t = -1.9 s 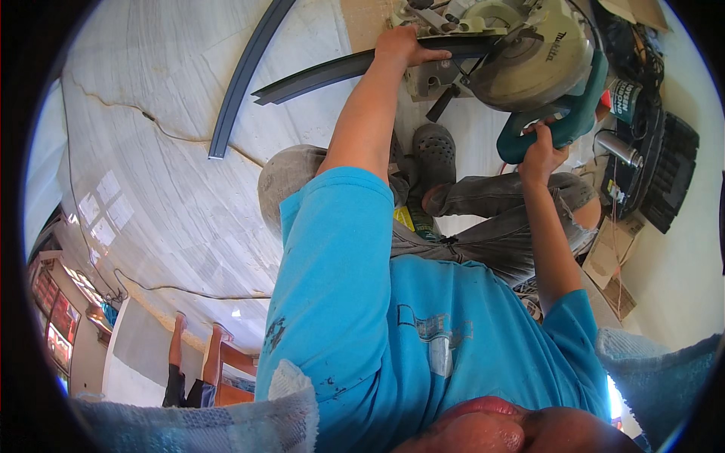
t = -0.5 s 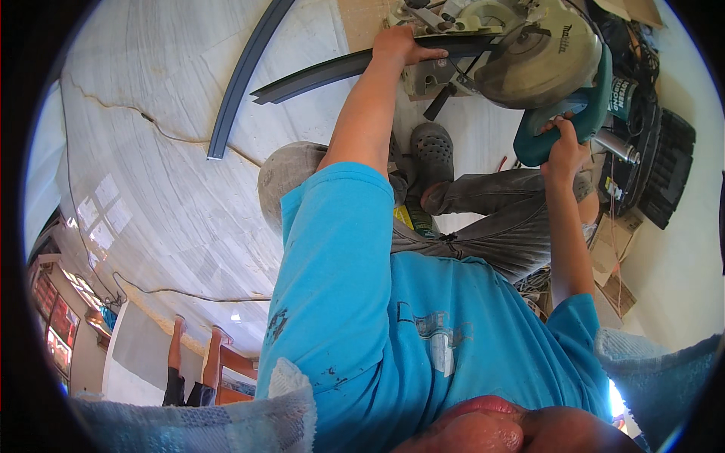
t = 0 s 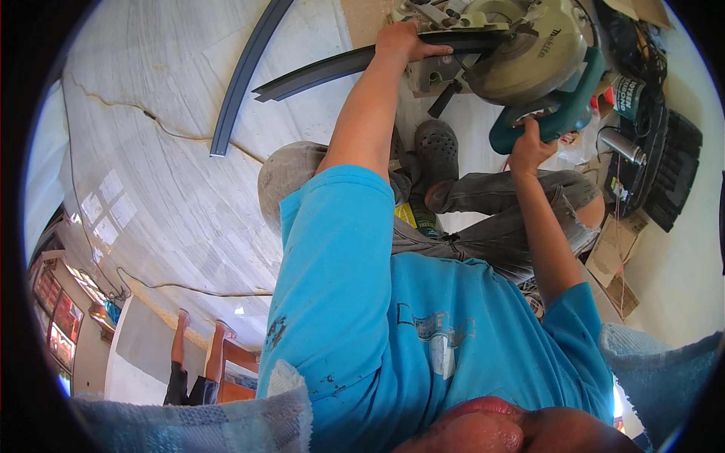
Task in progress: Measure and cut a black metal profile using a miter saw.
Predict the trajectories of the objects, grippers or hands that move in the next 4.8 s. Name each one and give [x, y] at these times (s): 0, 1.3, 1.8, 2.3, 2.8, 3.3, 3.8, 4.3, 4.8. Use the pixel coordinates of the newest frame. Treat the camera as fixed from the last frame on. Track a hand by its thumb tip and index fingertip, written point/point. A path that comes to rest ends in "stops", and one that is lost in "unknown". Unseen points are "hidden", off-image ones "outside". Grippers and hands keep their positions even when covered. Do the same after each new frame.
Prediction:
black metal profile: [362, 60] [309, 321] [348, 316] [338, 308] [298, 82] [359, 25] stops
black metal profile: [244, 70] [244, 70] [244, 70] [244, 70] [244, 70] [244, 70] [257, 36] [350, 109] [443, 43]
Makita miter saw with teal handle: [528, 57] [576, 74] [578, 80] [586, 95] [571, 55] [570, 47] [569, 50] [578, 60] [589, 60]
left hand: [450, 56]/[415, 26] [254, 359]/[278, 232] [318, 337]/[268, 260] [311, 327]/[256, 259] [303, 60]/[287, 79] [330, 51]/[297, 36] [254, 80]/[234, 63] [326, 105]/[294, 97] [405, 54]/[376, 33]
right hand: [531, 116]/[537, 114] [640, 52]/[643, 54] [641, 57]/[660, 71] [655, 81]/[669, 84] [646, 67]/[661, 70] [652, 96]/[660, 90] [643, 103]/[656, 96] [639, 89]/[656, 86] [645, 99]/[660, 92]

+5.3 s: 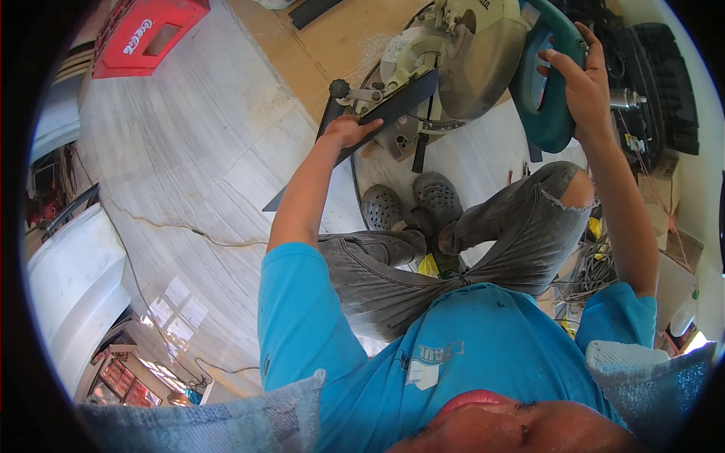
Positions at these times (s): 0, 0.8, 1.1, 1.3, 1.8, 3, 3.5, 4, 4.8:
black metal profile: [365, 128] [346, 138] [343, 140] [342, 140] [342, 139] [340, 140] stops
Makita miter saw with teal handle: [480, 62] [481, 62] [481, 60] [480, 59] [480, 60] [481, 70] [473, 70] [468, 72] [467, 76]
left hand: [382, 128]/[351, 126] [389, 120]/[364, 109] [393, 118]/[366, 106] [395, 116]/[366, 106] [396, 119]/[368, 105] [395, 117]/[373, 100] stops
right hand: [553, 51]/[568, 25] [557, 49]/[574, 28] [559, 47]/[576, 28] [558, 46]/[575, 27] [561, 47]/[569, 34] [558, 61]/[550, 63] [530, 92]/[535, 81] [520, 104]/[527, 91] [515, 111]/[524, 97]

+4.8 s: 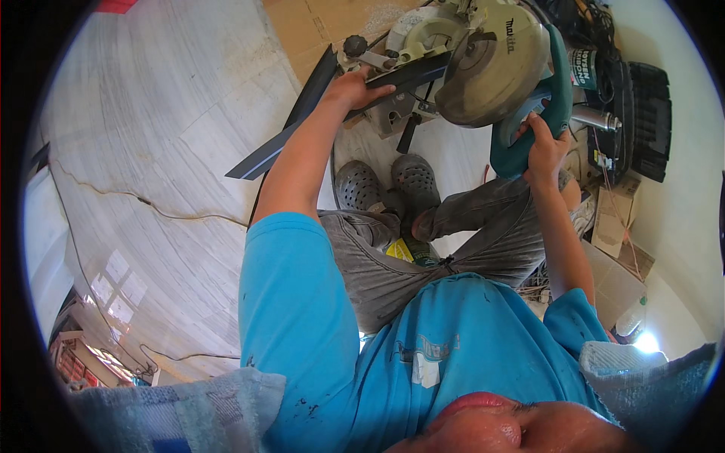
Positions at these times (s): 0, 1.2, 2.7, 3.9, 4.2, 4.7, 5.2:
Makita miter saw with teal handle: [491, 68] [491, 68] [482, 68] [473, 70] [496, 65] [490, 68] [479, 67]
right hand: [532, 112]/[540, 102] [533, 112]/[539, 101] [514, 119]/[524, 111] [491, 124]/[502, 120] [547, 104]/[549, 97] [531, 114]/[536, 105] [513, 118]/[521, 113]

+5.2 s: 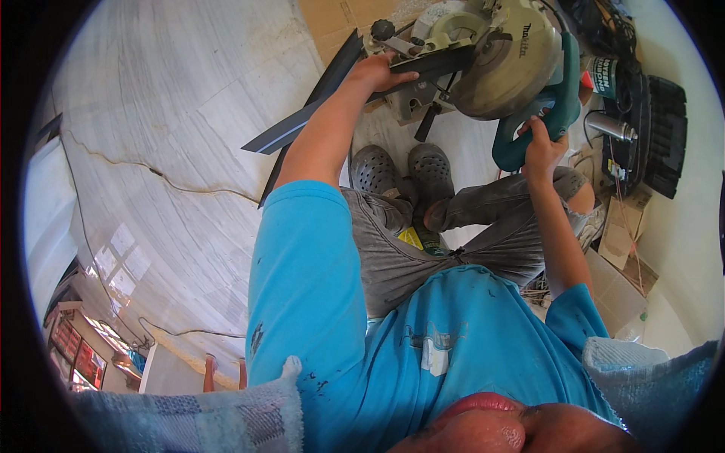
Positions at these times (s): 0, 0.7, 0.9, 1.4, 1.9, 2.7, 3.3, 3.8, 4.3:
Makita miter saw with teal handle: [503, 62] [516, 60] [520, 60] [511, 61] [519, 60] [518, 58] [510, 60] [505, 61] [497, 63]
right hand: [533, 115]/[541, 110] [557, 109]/[564, 103] [564, 106]/[568, 100] [546, 113]/[551, 107] [557, 107]/[562, 101] [561, 107]/[565, 100] [546, 112]/[552, 106] [535, 115]/[543, 111] [512, 120]/[522, 117]

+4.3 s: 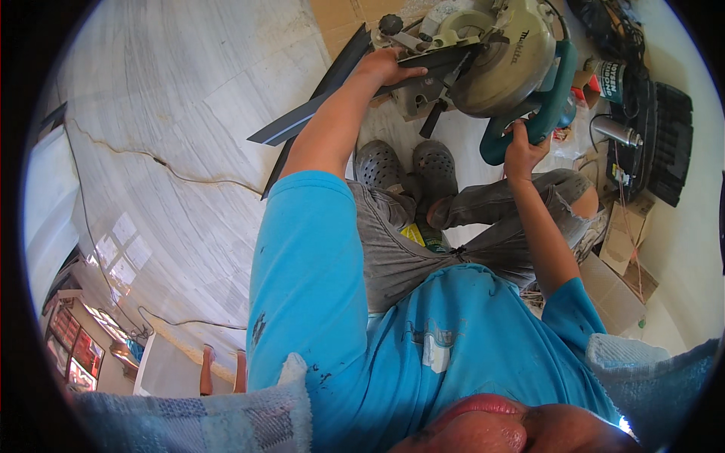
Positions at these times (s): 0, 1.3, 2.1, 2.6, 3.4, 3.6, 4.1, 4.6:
Makita miter saw with teal handle: [505, 62] [518, 58] [520, 58] [513, 58] [527, 54] [531, 56] [520, 58] [505, 52]
right hand: [518, 119]/[528, 117] [553, 113]/[560, 109] [554, 111]/[561, 106] [539, 116]/[547, 112] [568, 106]/[572, 102] [572, 108]/[575, 104] [553, 114]/[558, 109] [520, 117]/[529, 114]

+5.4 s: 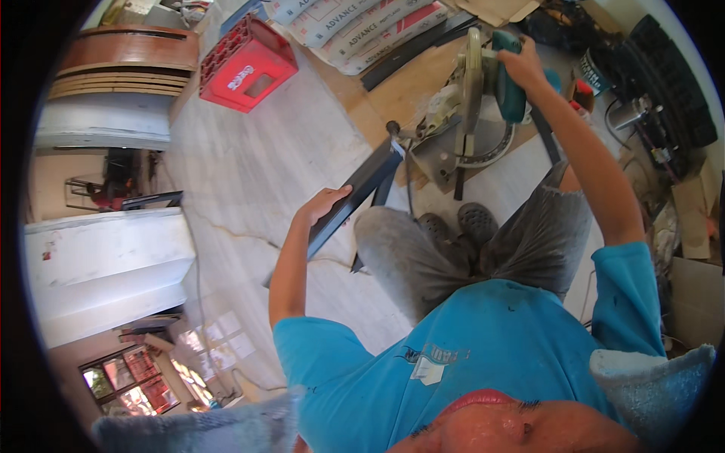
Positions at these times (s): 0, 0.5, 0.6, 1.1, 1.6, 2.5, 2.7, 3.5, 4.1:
black metal profile: [381, 195] [381, 195] [381, 195] [381, 195] [381, 195] [381, 195] [381, 195] [388, 186] [326, 244]
black metal profile: [343, 207] [347, 277] [354, 282] [388, 296] [390, 297] [371, 202] [383, 206] [392, 209] [338, 249]
left hand: [353, 189]/[353, 210] [317, 271]/[361, 275] [322, 275]/[367, 276] [356, 294]/[389, 281] [387, 301]/[391, 287] [398, 234]/[380, 215] [414, 232]/[398, 212] [390, 232]/[371, 220] [332, 265]/[321, 261]
right hand: [499, 51]/[519, 35] [496, 57]/[511, 33] [495, 62]/[511, 36] [389, 278]/[375, 211] [411, 280]/[383, 228] [599, 236]/[600, 230] [564, 273]/[566, 270] [570, 264]/[569, 262] [594, 236]/[595, 235]

